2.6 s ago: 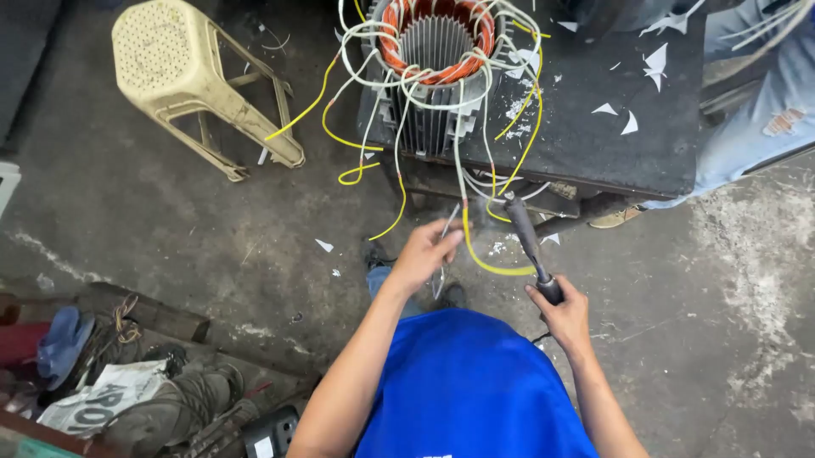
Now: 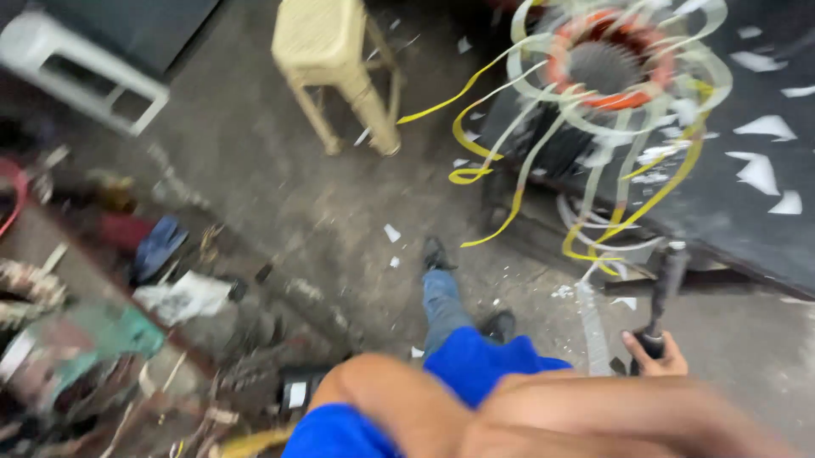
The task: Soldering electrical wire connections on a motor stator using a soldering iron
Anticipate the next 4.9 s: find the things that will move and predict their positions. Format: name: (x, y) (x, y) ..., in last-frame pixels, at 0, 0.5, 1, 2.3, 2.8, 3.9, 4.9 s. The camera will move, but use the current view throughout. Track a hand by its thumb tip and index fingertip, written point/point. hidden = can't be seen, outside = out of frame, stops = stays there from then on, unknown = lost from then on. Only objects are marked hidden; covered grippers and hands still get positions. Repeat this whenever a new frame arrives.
soldering iron: (661, 303) (597, 310) (605, 310) (605, 288) (591, 291) (541, 292) (555, 292)
silver solder wire: hidden hidden (540, 267) (483, 291) (611, 300) (515, 267) (469, 267)
yellow lead wire: (570, 251) (570, 251) (570, 251) (596, 334) (623, 341) (544, 326) (542, 325)
right hand: (626, 340)/(635, 342) (584, 348)/(594, 351) (593, 347)/(608, 356) (597, 323)/(607, 326) (587, 333)/(588, 324) (527, 315)/(537, 315) (537, 316)/(538, 310)

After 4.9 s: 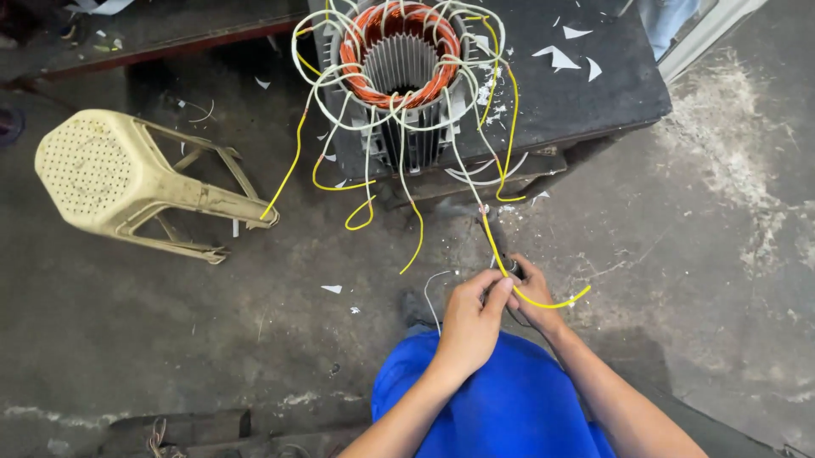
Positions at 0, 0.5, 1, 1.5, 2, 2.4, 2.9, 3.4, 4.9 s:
soldering iron: (499, 244) (495, 241) (490, 242) (491, 238) (488, 240) (491, 232) (510, 222) stops
silver solder wire: (429, 299) (432, 299) (454, 293) (454, 279) (498, 261) (451, 264) (406, 223) (473, 209) (481, 206)
yellow lead wire: (520, 294) (537, 295) (555, 295) (565, 286) (574, 296) (545, 276) (546, 256) (553, 261) (522, 283)
left hand: (507, 280)/(522, 285) (507, 277)/(521, 279) (517, 273)/(525, 280) (517, 275)/(524, 282) (518, 274)/(526, 287) (474, 289)/(496, 273) (432, 266)/(445, 221) (467, 214)/(472, 207) (466, 220)/(473, 216)
right hand: (502, 274)/(498, 268) (494, 272)/(493, 261) (491, 268)/(492, 255) (486, 263)/(486, 255) (471, 268)/(481, 257) (473, 262)/(484, 249) (482, 255)/(492, 246) stops

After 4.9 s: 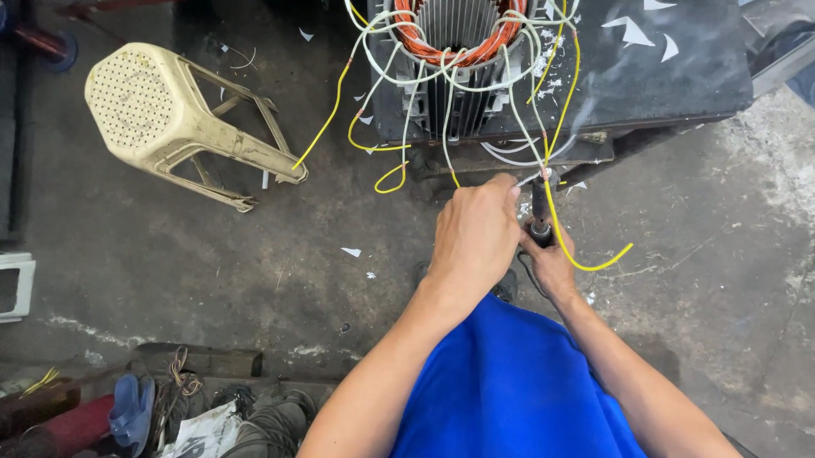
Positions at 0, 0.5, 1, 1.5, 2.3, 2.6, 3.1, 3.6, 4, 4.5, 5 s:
silver solder wire: (525, 182) (525, 185) (527, 187) (529, 188) (425, 262) (429, 265) (423, 263) (422, 265) (425, 265) (428, 262) (425, 255)
left hand: (508, 194)/(513, 192) (512, 197)/(516, 190) (515, 199)/(515, 199) (516, 205)/(514, 203) (513, 206)/(514, 207) (515, 204)/(515, 207) (507, 213)/(511, 203) stops

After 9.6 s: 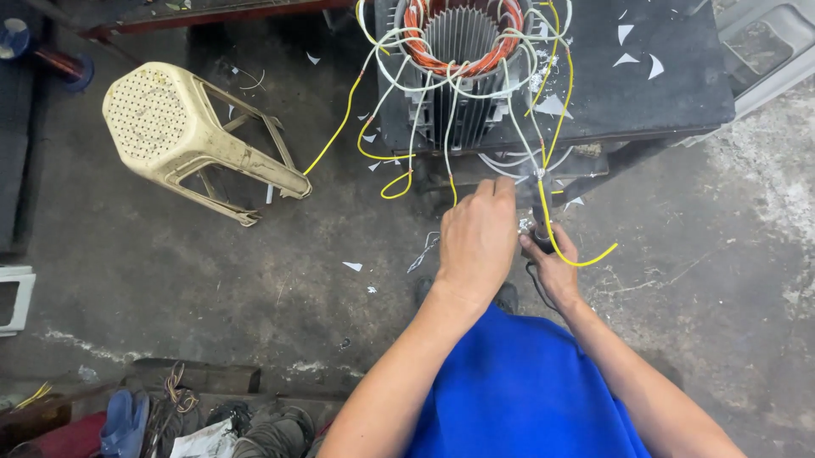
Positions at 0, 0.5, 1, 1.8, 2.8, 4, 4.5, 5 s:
soldering iron: (540, 216) (592, 221) (659, 263) (540, 245) (501, 213) (542, 174) (549, 185) (529, 220)
silver solder wire: (427, 248) (420, 228) (399, 209) (436, 190) (423, 268) (350, 340) hidden hidden
yellow lead wire: (455, 200) (455, 200) (455, 200) (455, 200) (378, 282) (472, 298) (479, 292) (479, 319)
left hand: (503, 204)/(502, 201) (444, 200)/(445, 199) (394, 215)/(396, 215) (449, 187)/(455, 176) (438, 270)/(438, 255) outside unknown
right hand: (519, 238)/(532, 230) (552, 254)/(564, 254) (608, 275)/(619, 282) (510, 275)/(525, 272) (471, 254)/(483, 252) (488, 240)/(500, 229) (491, 238)/(507, 225) (488, 257)/(500, 246)

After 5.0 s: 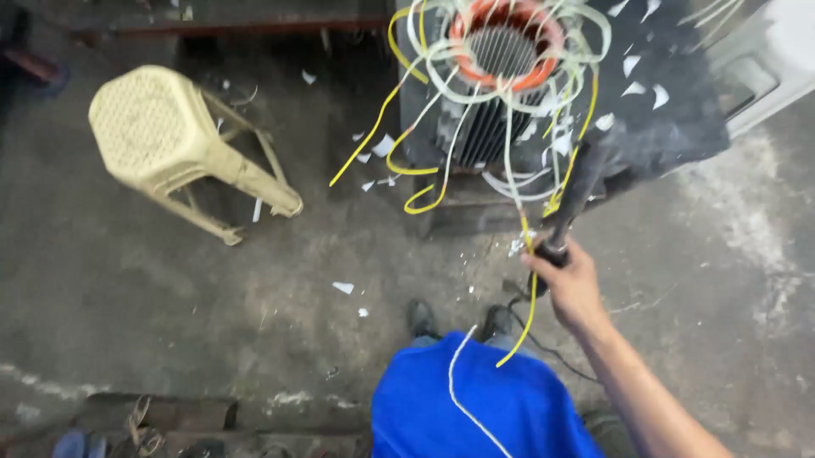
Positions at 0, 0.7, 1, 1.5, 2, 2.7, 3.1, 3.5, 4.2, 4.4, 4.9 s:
soldering iron: (567, 214) (558, 187) (551, 207) (521, 231) (518, 230) (522, 230) (525, 231) stops
silver solder wire: hidden (485, 231) (478, 251) (466, 263) (484, 260) (464, 205) (500, 196) (412, 232) (408, 230) (413, 229) (468, 175)
yellow lead wire: (531, 312) (523, 271) (504, 280) (506, 263) (517, 269) (534, 298) stops
right hand: (523, 251)/(535, 240) (504, 238)/(522, 231) (520, 250)/(535, 242) (507, 259)/(521, 254) (503, 254)/(517, 249) (503, 254)/(518, 249) (503, 255)/(520, 249) (503, 250)/(519, 246) (502, 250)/(519, 246) (502, 252)/(519, 246) (511, 251)/(526, 248)

